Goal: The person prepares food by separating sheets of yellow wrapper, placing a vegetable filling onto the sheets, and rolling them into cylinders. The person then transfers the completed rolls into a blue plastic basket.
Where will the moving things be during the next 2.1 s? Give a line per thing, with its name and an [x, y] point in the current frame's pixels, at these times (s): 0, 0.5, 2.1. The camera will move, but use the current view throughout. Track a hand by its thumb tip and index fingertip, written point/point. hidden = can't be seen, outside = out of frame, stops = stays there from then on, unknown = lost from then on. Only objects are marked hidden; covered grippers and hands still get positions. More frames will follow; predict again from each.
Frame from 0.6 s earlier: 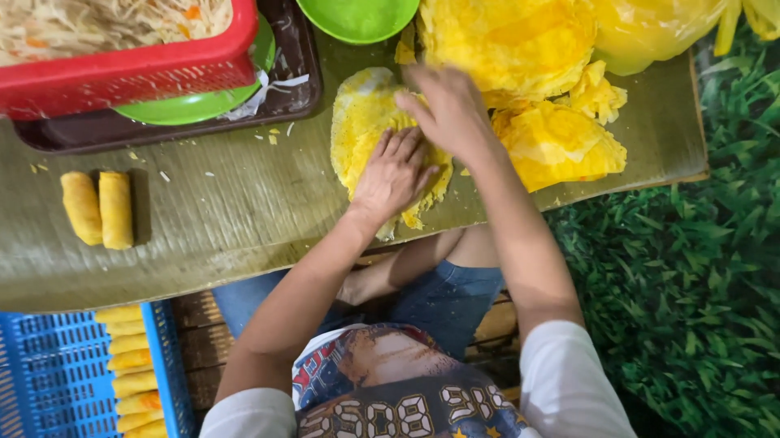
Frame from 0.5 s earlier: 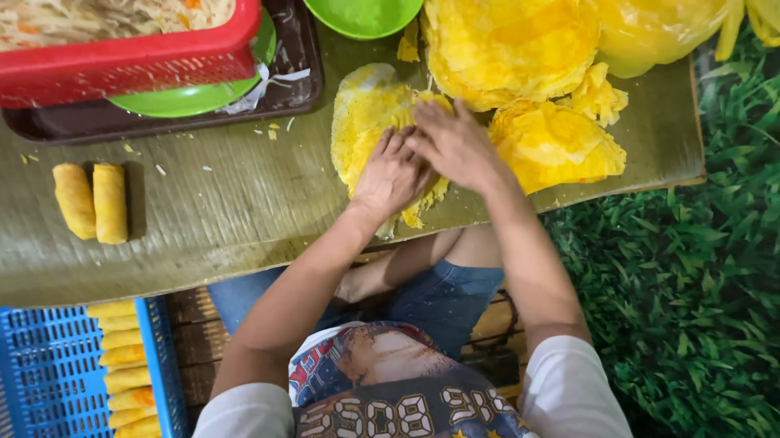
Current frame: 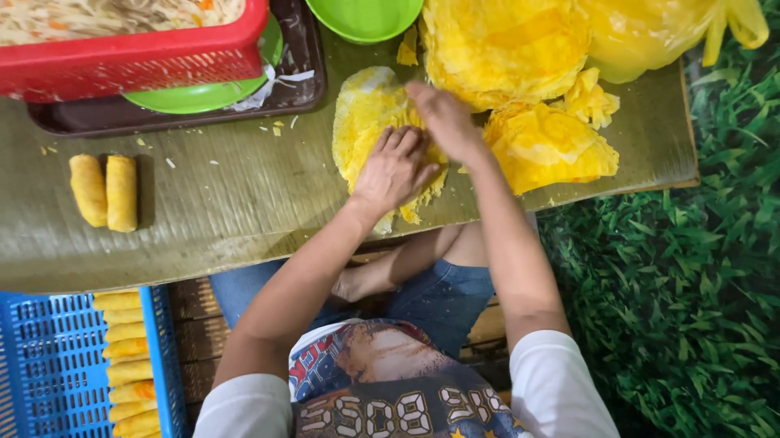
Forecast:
left hand: [438, 168]/[426, 148] [400, 135]/[403, 122] [359, 191]/[350, 194]
right hand: [412, 101]/[408, 94] [334, 55]/[322, 27] unknown

